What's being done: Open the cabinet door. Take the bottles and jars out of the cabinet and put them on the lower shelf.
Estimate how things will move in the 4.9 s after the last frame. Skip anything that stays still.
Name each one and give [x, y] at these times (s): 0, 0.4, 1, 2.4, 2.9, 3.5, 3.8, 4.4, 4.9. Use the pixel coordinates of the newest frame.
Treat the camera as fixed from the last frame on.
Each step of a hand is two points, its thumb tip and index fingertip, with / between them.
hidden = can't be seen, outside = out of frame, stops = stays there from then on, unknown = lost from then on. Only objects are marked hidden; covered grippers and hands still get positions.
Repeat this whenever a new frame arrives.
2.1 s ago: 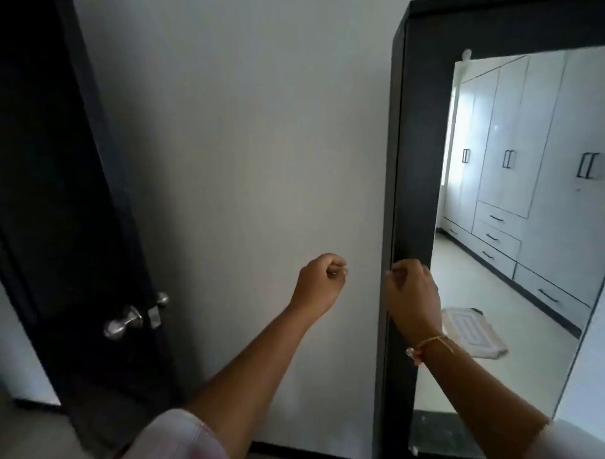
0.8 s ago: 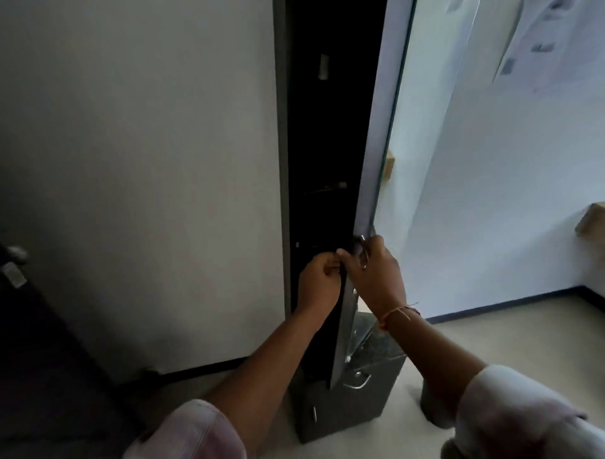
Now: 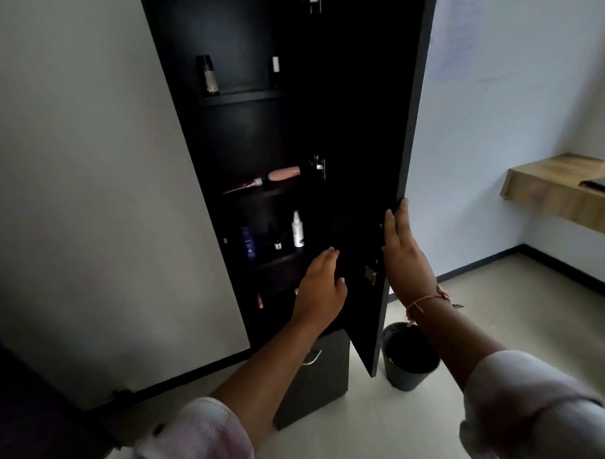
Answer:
black mirrored cabinet door: [373, 170] [377, 169] [346, 273] stops
small bottle with wide black cap: [208, 76] [208, 76] [208, 76] [210, 75] [213, 68] [245, 236] [246, 298] [249, 322] [253, 321]
dark nail polish with white cap: [276, 72] [276, 72] [276, 72] [271, 70] [250, 68] [268, 228] [280, 284] [267, 316] [263, 318]
left hand: [342, 276]/[338, 247] [390, 273]/[361, 229] [306, 208]/[279, 186] [217, 69]/[207, 69] [223, 68]/[211, 60] [253, 239]/[246, 239] [256, 300]/[248, 296] [254, 324]/[249, 317] [256, 321]/[252, 317]
right hand: [384, 255]/[391, 211] [388, 251]/[411, 207] [313, 206]/[325, 173] [266, 72]/[275, 70] [246, 70]/[251, 70] [265, 236]/[270, 236] [275, 292]/[282, 290] [266, 319]/[264, 318] [261, 320]/[261, 321]

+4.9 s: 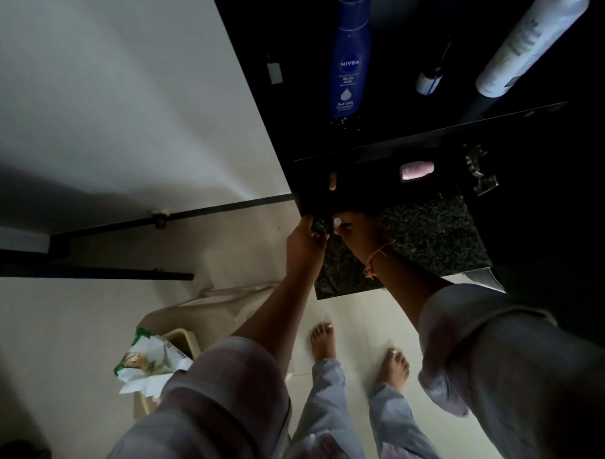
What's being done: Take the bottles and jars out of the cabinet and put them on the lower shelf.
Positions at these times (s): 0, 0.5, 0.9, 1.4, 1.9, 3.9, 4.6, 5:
pink tube with white cap: outside outside outside outside outside [327, 291] [325, 277] [328, 271]
curvy salmon-pink bottle: hidden hidden hidden hidden hidden [411, 270] [356, 265] [354, 261]
left hand: [326, 232]/[318, 218] [321, 232]/[311, 224] [316, 242]/[300, 226] [381, 169]/[386, 172] unknown
right hand: [334, 225]/[333, 223] [332, 230]/[332, 218] [346, 235]/[348, 213] [417, 193]/[408, 174] unknown

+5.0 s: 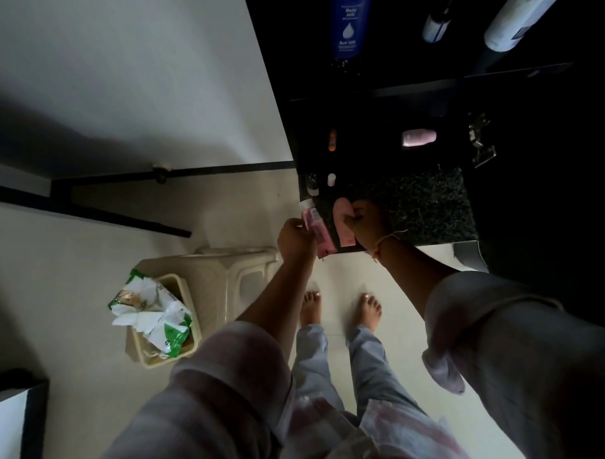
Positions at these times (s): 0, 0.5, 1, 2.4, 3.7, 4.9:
pink tube with white cap: [318, 228] [318, 231] [329, 239] stops
blue Nivea lotion bottle: [350, 21] [350, 21] [350, 21] [361, 25] [317, 195] [329, 204]
white spray bottle: [518, 19] [518, 19] [518, 19] [504, 21] [374, 177] [352, 176]
left hand: [309, 228]/[307, 224] [314, 227]/[302, 222] [376, 122]/[358, 101] [405, 9]/outside [334, 196]/[318, 203] [348, 202]/[323, 195]
right hand: [343, 217]/[349, 212] [356, 214]/[364, 205] [413, 131]/[429, 117] [501, 4]/outside [372, 183]/[377, 171] [354, 187]/[354, 164]

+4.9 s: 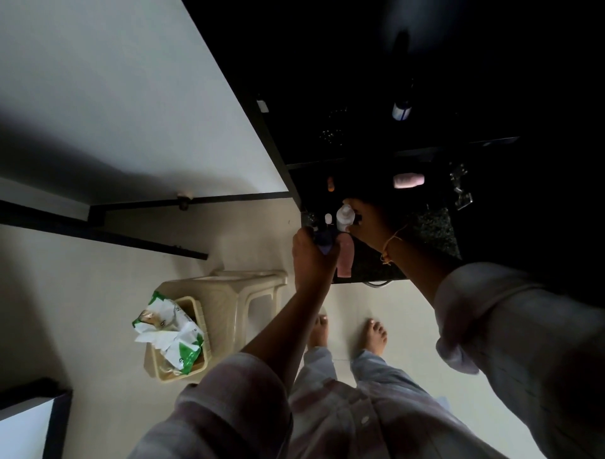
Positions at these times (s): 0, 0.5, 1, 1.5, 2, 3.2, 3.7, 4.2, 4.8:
small dark dropper bottle with white label: [402, 107] [402, 107] [408, 104] [386, 217] [363, 273] [360, 269] stops
small orange lip balm stick: [331, 184] [331, 184] [331, 184] [331, 184] [331, 184] hidden [335, 177] [341, 186] [367, 218]
small pale pink roll-on bottle: [408, 180] [408, 180] [408, 180] [408, 180] [408, 180] [408, 180] [405, 184] [394, 204] [378, 238]
left hand: [340, 242]/[318, 234] [356, 223]/[325, 197] [362, 209]/[337, 184] [324, 222]/[319, 205] [326, 267]/[311, 244] [336, 188]/[343, 180] [331, 185]/[335, 171] [337, 178]/[341, 174] [356, 225]/[361, 210]
right hand: [346, 228]/[347, 206] [386, 172]/[405, 160] [393, 102]/[407, 86] [383, 211]/[394, 204] [361, 275]/[360, 267] [399, 213]/[412, 187] [390, 183]/[411, 194] [390, 205]/[395, 206] [382, 239]/[382, 236]

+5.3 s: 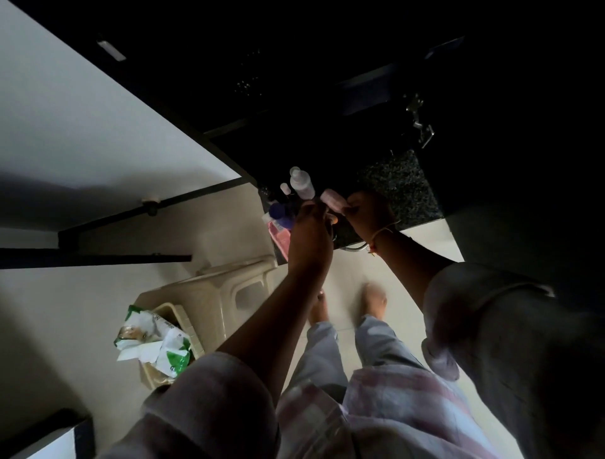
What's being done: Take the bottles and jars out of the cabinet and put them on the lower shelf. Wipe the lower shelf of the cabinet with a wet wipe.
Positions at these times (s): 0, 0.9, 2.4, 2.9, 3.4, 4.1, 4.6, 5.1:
white wet wipe: hidden hidden hidden [133, 354] [129, 350] [134, 355] [117, 375] [100, 389]
left hand: [324, 216]/[329, 209] [331, 215]/[330, 205] [156, 370]/[151, 366] [139, 347]/[130, 355] [114, 360]/[123, 353] [126, 364]/[131, 363] [110, 383]/[113, 376] [89, 396]/[91, 384]
right hand: [341, 207]/[347, 209] [353, 216]/[342, 210] [180, 347]/[168, 325] [155, 361]/[151, 343] [150, 349]/[148, 330] [155, 353]/[157, 331] [114, 376]/[119, 353] [86, 385]/[108, 379]

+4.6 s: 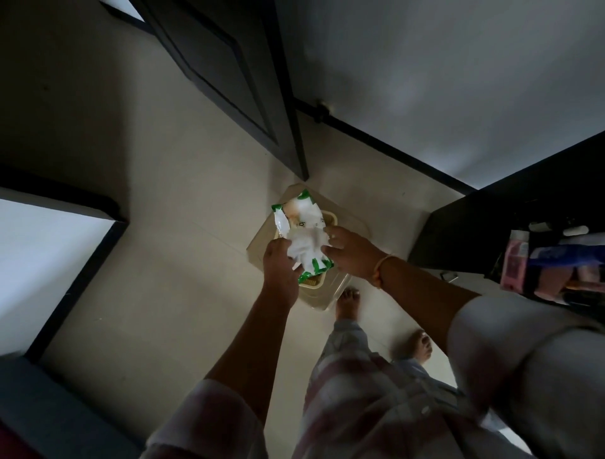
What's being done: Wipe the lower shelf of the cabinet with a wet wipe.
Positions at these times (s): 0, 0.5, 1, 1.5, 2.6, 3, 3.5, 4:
white wet wipe: [307, 246] [306, 250] [343, 245] [490, 293] outside outside outside outside
left hand: [295, 247]/[294, 242] [298, 248]/[298, 239] [332, 239]/[329, 233] [490, 286]/[491, 290] outside [586, 362]/[604, 333] [556, 356]/[583, 330] [557, 358]/[588, 333]
right hand: [320, 249]/[321, 230] [306, 239]/[310, 247] [355, 234]/[355, 232] [500, 289]/[489, 282] outside outside outside outside

